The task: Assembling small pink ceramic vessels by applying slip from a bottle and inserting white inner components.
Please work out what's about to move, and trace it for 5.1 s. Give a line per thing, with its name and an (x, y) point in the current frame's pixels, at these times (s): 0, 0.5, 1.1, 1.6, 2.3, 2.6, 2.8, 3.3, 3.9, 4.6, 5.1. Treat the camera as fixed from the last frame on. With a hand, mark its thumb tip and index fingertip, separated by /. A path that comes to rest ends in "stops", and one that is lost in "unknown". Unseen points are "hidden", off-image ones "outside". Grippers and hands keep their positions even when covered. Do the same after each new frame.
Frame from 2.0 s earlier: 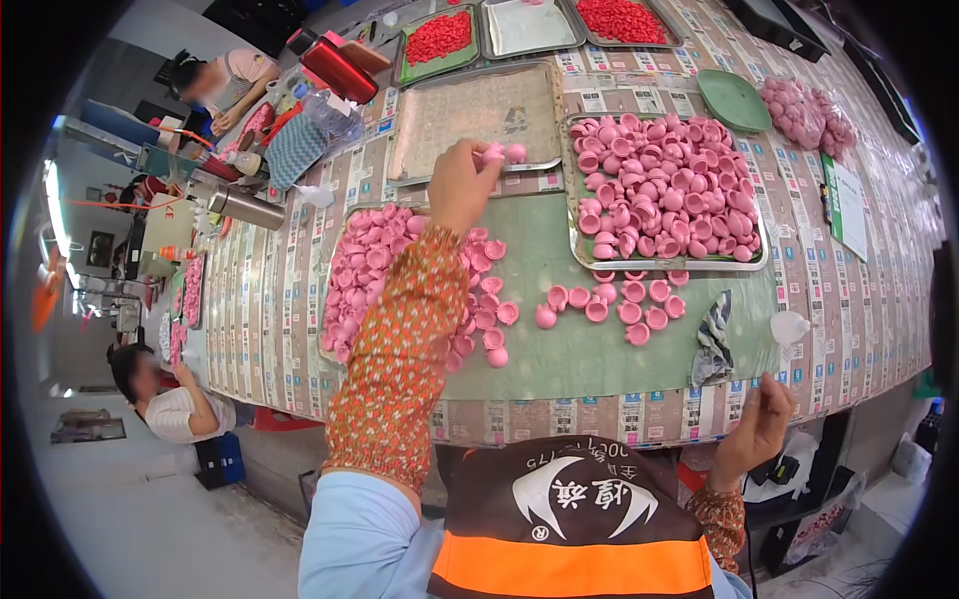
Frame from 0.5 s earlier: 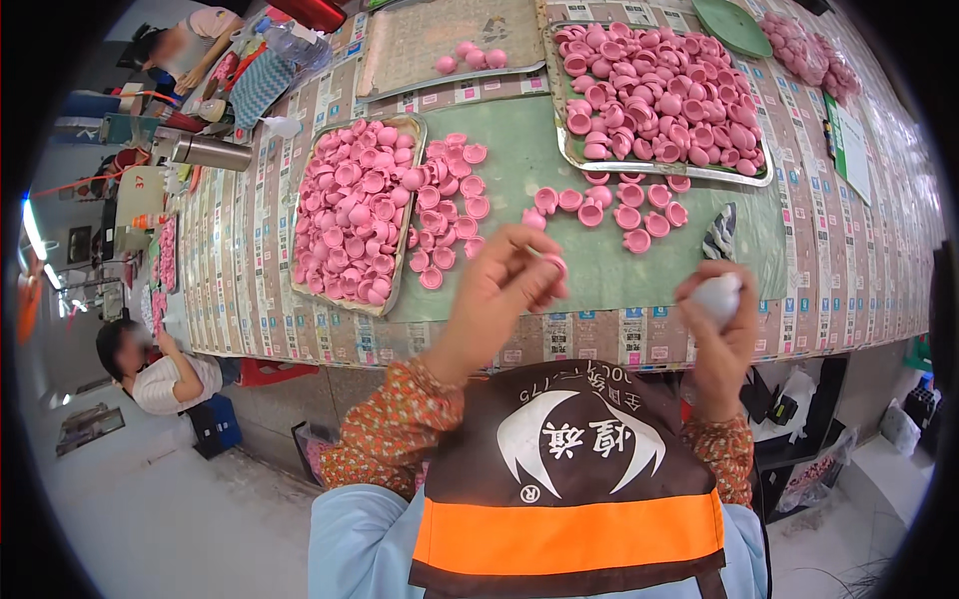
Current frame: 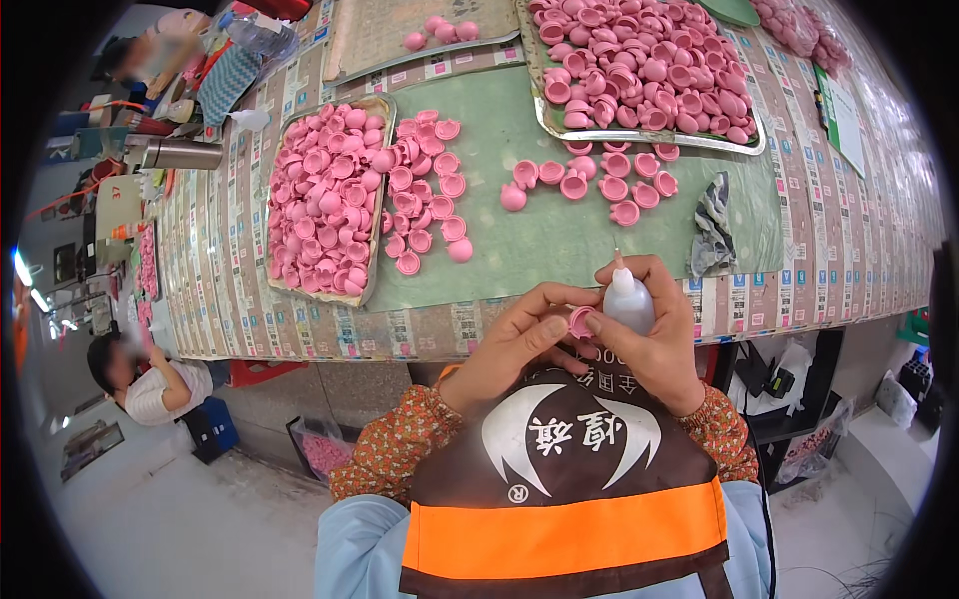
translucent white squeeze bottle: (628, 304) (638, 309) (649, 366) (639, 371) (638, 366) (651, 350) (658, 346) (657, 349) (653, 357) (635, 360) (636, 362)
pink half shell: (583, 322) (553, 314) (554, 318) (555, 320) (557, 323) (546, 324) (542, 325) (523, 311) (539, 307) (551, 323) (550, 324)
left hand: (566, 318)/(589, 300) (532, 318)/(561, 287) (537, 326)/(560, 289) (543, 332)/(561, 291) (545, 333)/(563, 299) (535, 326)/(558, 303) (528, 325)/(553, 304) (512, 324)/(528, 280) (518, 307)/(557, 287) (527, 313)/(569, 307) (528, 313)/(568, 308)
right hand: (592, 318)/(609, 278) (632, 325)/(642, 283) (624, 387)/(644, 339) (615, 388)/(630, 352) (614, 385)/(633, 350) (623, 378)/(648, 328) (630, 378)/(654, 319) (632, 384)/(652, 324) (627, 380)/(649, 330) (609, 382)/(624, 337) (610, 383)/(625, 343)

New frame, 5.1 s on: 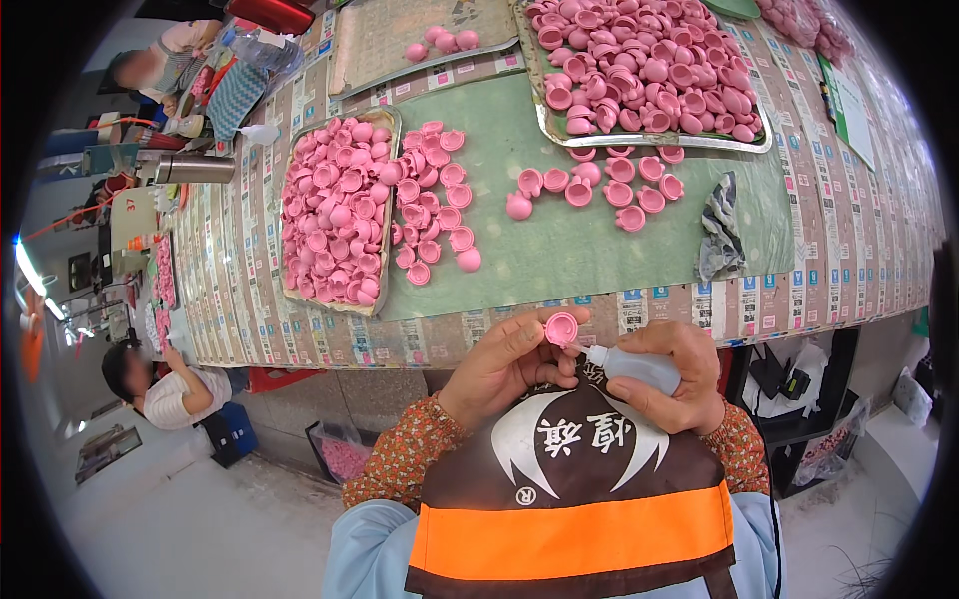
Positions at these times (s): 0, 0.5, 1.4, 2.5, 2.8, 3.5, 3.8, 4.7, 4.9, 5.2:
translucent white squeeze bottle: (640, 370) (645, 373) (683, 339) (801, 220) stops
gray and white patterned cloth: (722, 229) (722, 229) (722, 229) (722, 229) (722, 229) (722, 229) (718, 219) (659, 278) (595, 298) (588, 300)
pink half shell: (560, 329) (561, 328) (556, 323) (566, 322) (562, 318) (553, 311) (551, 310) (566, 312) stops
left hand: (534, 321)/(577, 314) (537, 323)/(576, 314) (528, 316)/(572, 309) (552, 331)/(575, 295) (549, 327)/(573, 294) (526, 313)/(570, 298) (523, 312)/(567, 297) (549, 322)/(572, 291) stops
right hand: (616, 389)/(631, 350) (622, 391)/(637, 353) (659, 363)/(681, 303) (796, 220)/(812, 207) (816, 256)/(839, 249) (700, 252)/(707, 232) (713, 250)/(719, 226) (681, 301)/(686, 278) (618, 332)/(620, 313) (600, 334)/(593, 321)

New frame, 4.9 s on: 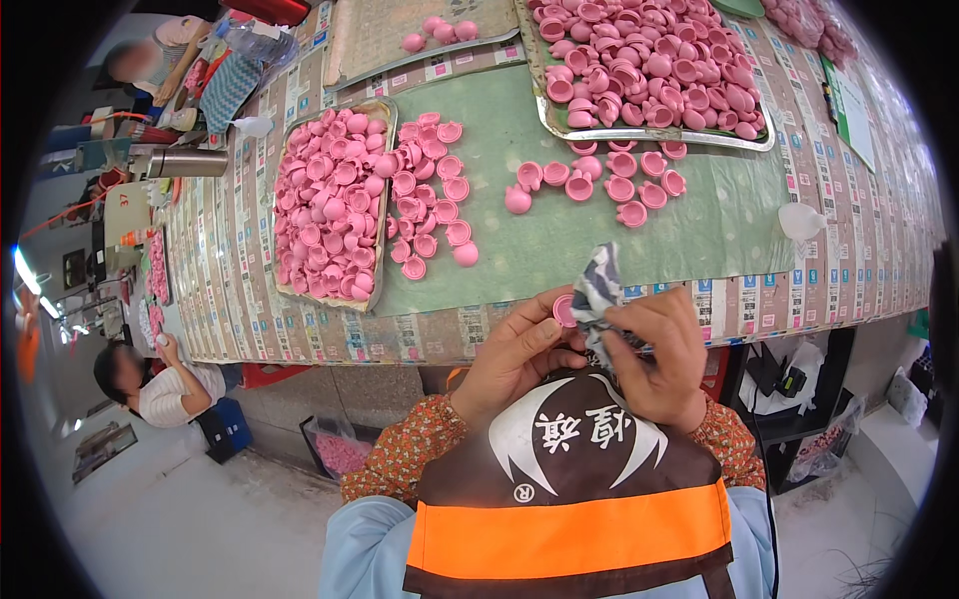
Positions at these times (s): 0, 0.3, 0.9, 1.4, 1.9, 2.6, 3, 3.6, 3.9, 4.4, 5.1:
gray and white patterned cloth: (598, 295) (590, 297) (673, 266) (589, 297) (732, 238) (736, 249) stops
pink half shell: (632, 214) (632, 214) (632, 214) (632, 214) (632, 214) (658, 269) (642, 255) (640, 258) (634, 258) (638, 264) (645, 266)
left hand: (553, 320)/(574, 290) (552, 320)/(572, 292) (556, 318)/(579, 288) (555, 319)/(573, 287) (545, 311)/(575, 286) (537, 306)/(571, 285) (543, 313)/(573, 288) (541, 307)/(570, 284) (552, 309)/(580, 285) (551, 306)/(578, 278) (557, 316)/(582, 283)
right hand: (619, 330)/(622, 310) (600, 331)/(594, 318) (686, 294)/(690, 277) (609, 329)/(605, 313) (726, 241)/(731, 223) (667, 268)/(670, 256) (647, 272)/(642, 228) (646, 270)/(640, 243) (635, 276)/(641, 249) (646, 275)/(652, 256) (652, 275)/(658, 253)

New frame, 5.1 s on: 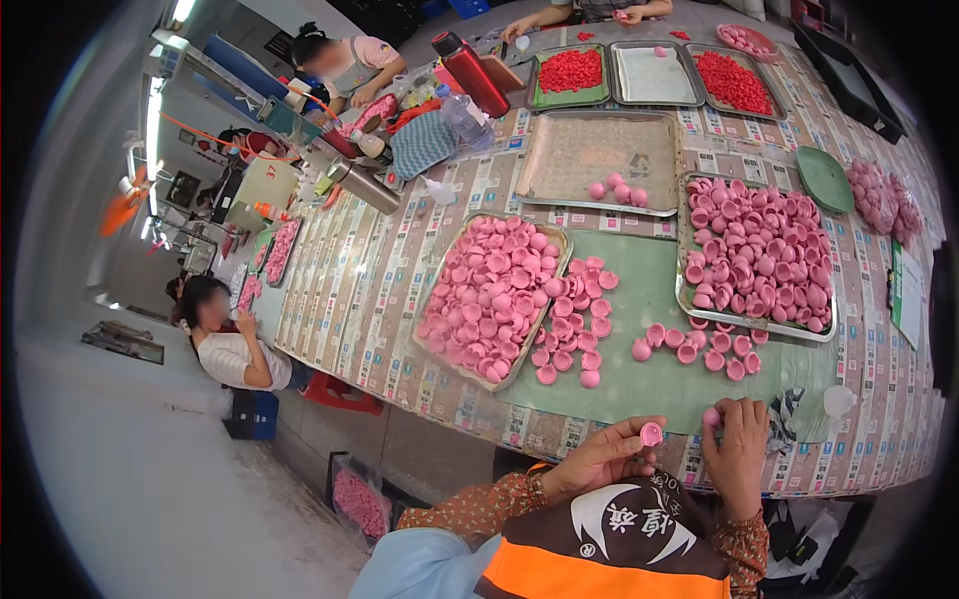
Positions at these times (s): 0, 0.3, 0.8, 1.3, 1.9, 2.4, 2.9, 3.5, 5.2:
pink half shell: (650, 434) (646, 434) (653, 442) (652, 444) (654, 447) stops
pink half shell: (712, 416) (701, 419) (664, 446) (662, 445) (666, 446) (663, 446) (661, 452) (661, 446) (657, 454)
left hand: (638, 438)/(661, 420) (635, 439)/(654, 417) (646, 448)/(660, 427) (649, 455)/(661, 431) (650, 457)/(660, 433) (651, 458)/(654, 434) (648, 467)/(649, 442) (648, 459)/(656, 433) (642, 463)/(645, 440)
right hand: (714, 425)/(723, 409) (700, 433)/(710, 415) (663, 461)/(675, 438) (658, 463)/(672, 440) (664, 465)/(676, 441) (658, 463)/(672, 439) (657, 472)/(669, 448) (652, 462)/(672, 434) (651, 466)/(663, 436)

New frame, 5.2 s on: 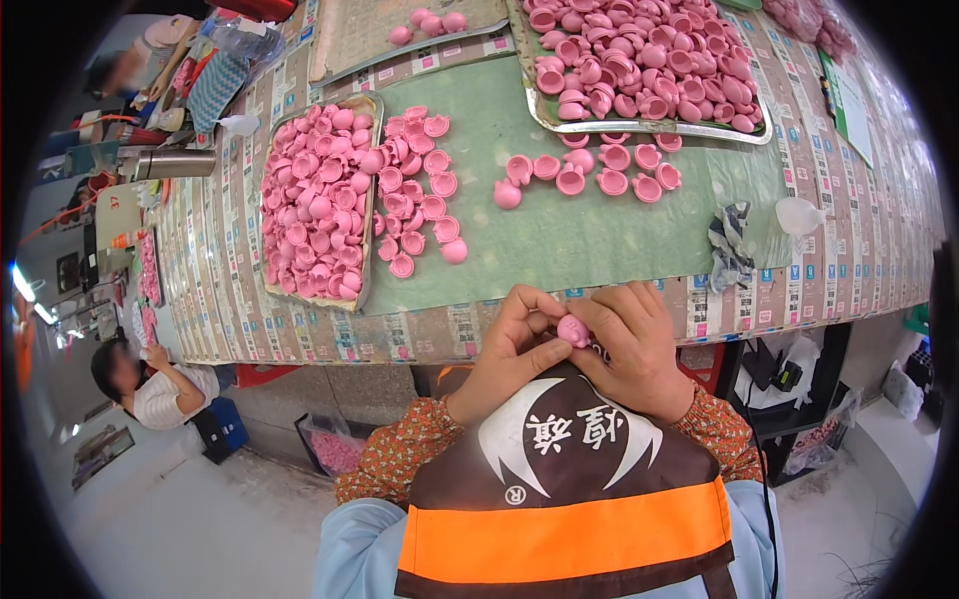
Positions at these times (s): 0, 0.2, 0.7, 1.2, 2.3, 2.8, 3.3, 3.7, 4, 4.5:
right hand: (579, 344)/(578, 306) (578, 348)/(575, 308) (572, 336)/(569, 295) (571, 347)/(579, 320) (574, 356)/(586, 340) (576, 356)/(587, 342) (576, 356)/(587, 342) (575, 349)/(582, 324) (574, 343)/(583, 324) (578, 353)/(587, 337)

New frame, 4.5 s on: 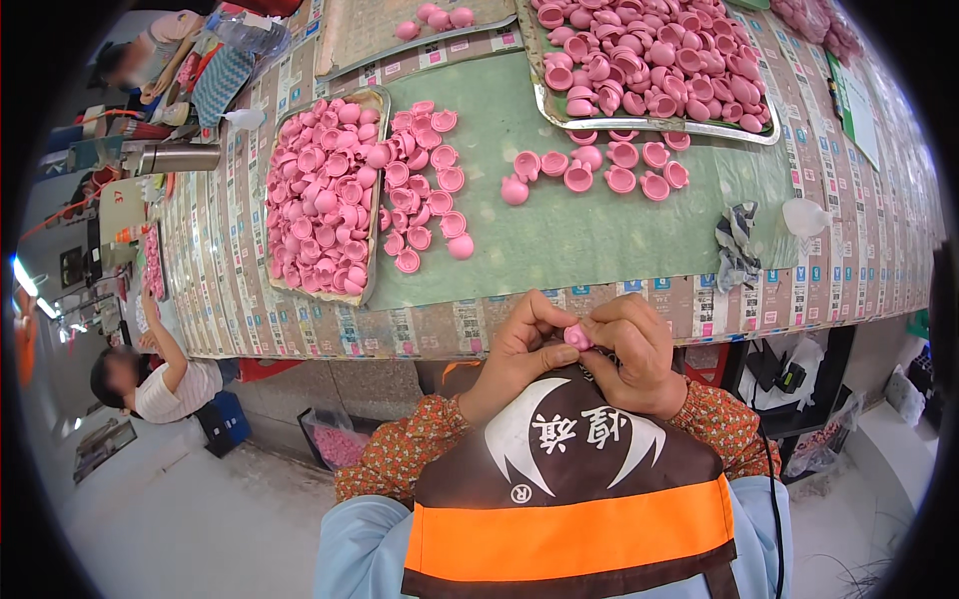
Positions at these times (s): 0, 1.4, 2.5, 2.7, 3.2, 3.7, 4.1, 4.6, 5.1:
translucent white squeeze bottle: (805, 217) (805, 217) (805, 217) (805, 217) (810, 217) (743, 274) (643, 298) (652, 308) (651, 367)
pink half shell: (574, 335) (565, 319) (425, 18) (427, 7) stops
pink half shell: (580, 337) (573, 321) (430, 13) stops
pink half shell: (453, 223) (453, 223) (453, 223) (453, 223) (453, 226) (520, 254) (600, 310) (572, 305) (556, 304)
left hand: (575, 351)/(566, 325) (579, 340)/(569, 302) (431, 31)/(419, 22) (438, 60)/(426, 66) (445, 220)/(445, 210) (514, 249)/(512, 233) (584, 313)/(593, 292) (560, 310)/(580, 281) (529, 305)/(567, 281)
right hand: (584, 351)/(593, 335) (598, 328)/(597, 311) (809, 270)/(817, 261) (810, 245)/(830, 236) (796, 208)/(808, 199) (712, 274)/(732, 237) (605, 316)/(623, 271) (639, 320)/(653, 275) (625, 381)/(644, 337)

